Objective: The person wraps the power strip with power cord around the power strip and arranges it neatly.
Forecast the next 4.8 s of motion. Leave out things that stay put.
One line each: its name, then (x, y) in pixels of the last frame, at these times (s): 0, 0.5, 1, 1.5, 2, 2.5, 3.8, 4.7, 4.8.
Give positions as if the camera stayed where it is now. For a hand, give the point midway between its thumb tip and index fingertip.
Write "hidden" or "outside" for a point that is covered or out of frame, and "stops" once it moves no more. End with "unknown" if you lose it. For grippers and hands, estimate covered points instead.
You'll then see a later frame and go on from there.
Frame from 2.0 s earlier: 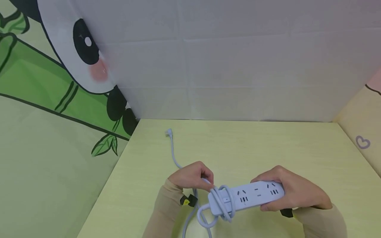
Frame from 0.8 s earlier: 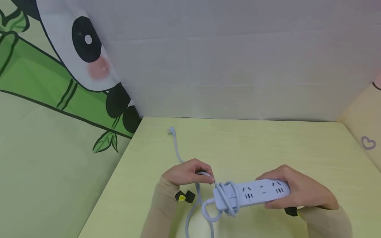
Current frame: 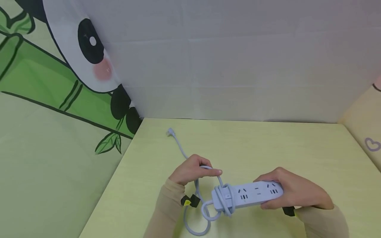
white power strip with cord: (247, 194) (251, 193) (253, 187) (251, 183) (246, 181) (240, 168) (250, 152) (254, 145) (254, 145)
left hand: (210, 175) (217, 171) (221, 168) (222, 168) (216, 168) (215, 159) (224, 157) (231, 159) (231, 159)
right hand: (251, 199) (255, 198) (257, 194) (255, 190) (249, 187) (243, 175) (253, 158) (257, 154) (257, 153)

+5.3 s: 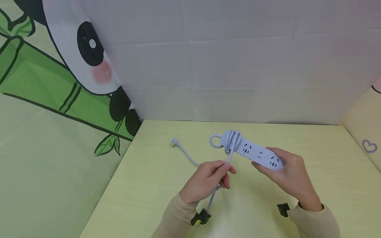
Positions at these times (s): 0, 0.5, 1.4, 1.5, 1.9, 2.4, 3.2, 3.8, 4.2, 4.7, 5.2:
white power strip with cord: (251, 151) (249, 151) (250, 152) (250, 152) (252, 151) (253, 152) (251, 157) (250, 160) (251, 160) (252, 164) (252, 170)
left hand: (228, 170) (226, 170) (226, 170) (226, 170) (225, 170) (224, 172) (218, 176) (217, 177) (214, 178) (212, 178) (208, 179)
right hand: (253, 159) (250, 160) (251, 160) (251, 160) (252, 159) (252, 160) (251, 164) (250, 166) (251, 167) (252, 170) (253, 176)

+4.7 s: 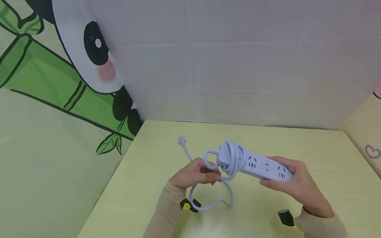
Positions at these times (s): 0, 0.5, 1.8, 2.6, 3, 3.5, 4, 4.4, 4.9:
white power strip with cord: (254, 165) (254, 170) (251, 183) (247, 183) (243, 185) (241, 185) (241, 185) (243, 182) (244, 179)
left hand: (214, 178) (210, 179) (212, 177) (213, 173) (211, 171) (210, 172) (206, 171) (209, 168) (210, 166)
right hand: (255, 170) (255, 176) (253, 189) (250, 188) (246, 189) (246, 188) (247, 187) (249, 184) (250, 183)

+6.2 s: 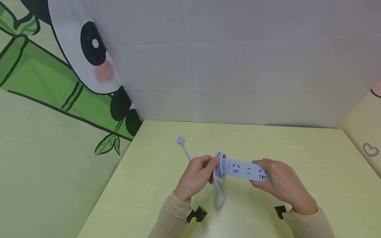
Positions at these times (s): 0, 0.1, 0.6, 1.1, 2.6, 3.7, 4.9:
white power strip with cord: (240, 169) (241, 169) (242, 164) (246, 161) (250, 148) (251, 152) (256, 166)
left hand: (215, 163) (215, 163) (218, 166) (221, 166) (228, 169) (221, 171) (213, 180)
right hand: (246, 174) (246, 174) (247, 170) (251, 166) (250, 156) (251, 159) (256, 172)

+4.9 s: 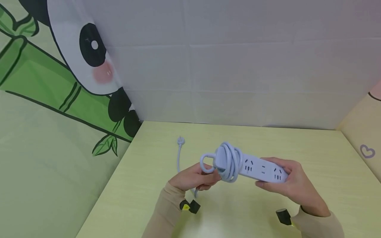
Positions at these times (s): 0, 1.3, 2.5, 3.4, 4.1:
white power strip with cord: (251, 167) (243, 182) (249, 193) (239, 182) (237, 168)
left hand: (209, 180) (208, 180) (208, 175) (210, 171) (209, 163)
right hand: (251, 173) (246, 187) (252, 193) (243, 185) (243, 172)

